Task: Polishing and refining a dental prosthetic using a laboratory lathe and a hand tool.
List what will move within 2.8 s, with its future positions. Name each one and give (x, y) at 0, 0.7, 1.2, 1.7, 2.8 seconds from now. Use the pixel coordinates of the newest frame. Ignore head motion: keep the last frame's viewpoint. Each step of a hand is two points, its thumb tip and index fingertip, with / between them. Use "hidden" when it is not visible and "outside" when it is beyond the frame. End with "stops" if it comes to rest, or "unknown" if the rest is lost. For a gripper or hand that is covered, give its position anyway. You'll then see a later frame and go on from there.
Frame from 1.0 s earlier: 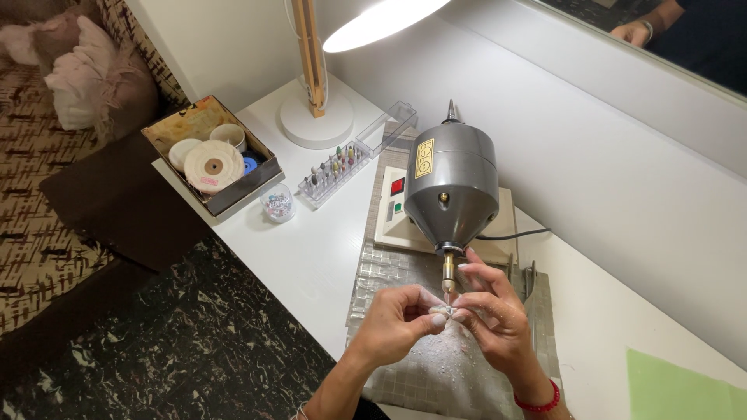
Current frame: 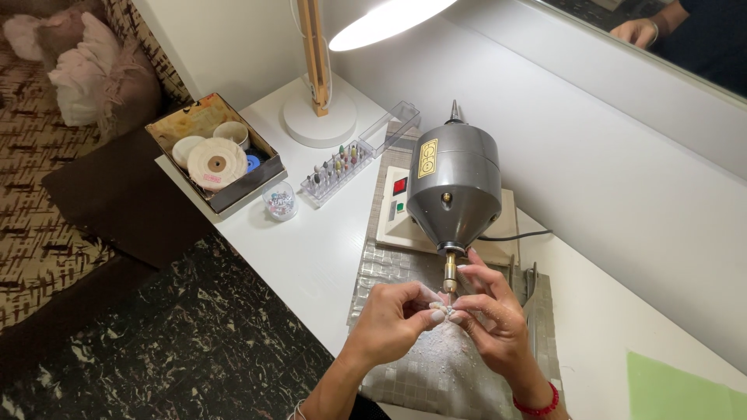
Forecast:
left hand: (444, 313)/(440, 313) (444, 309)/(444, 308) (442, 323)/(440, 321) (446, 318)/(446, 306) (435, 297)/(444, 286)
right hand: (457, 310)/(453, 313) (459, 309)/(455, 312) (456, 317)/(453, 312) (448, 320)/(454, 318) (490, 316)/(498, 310)

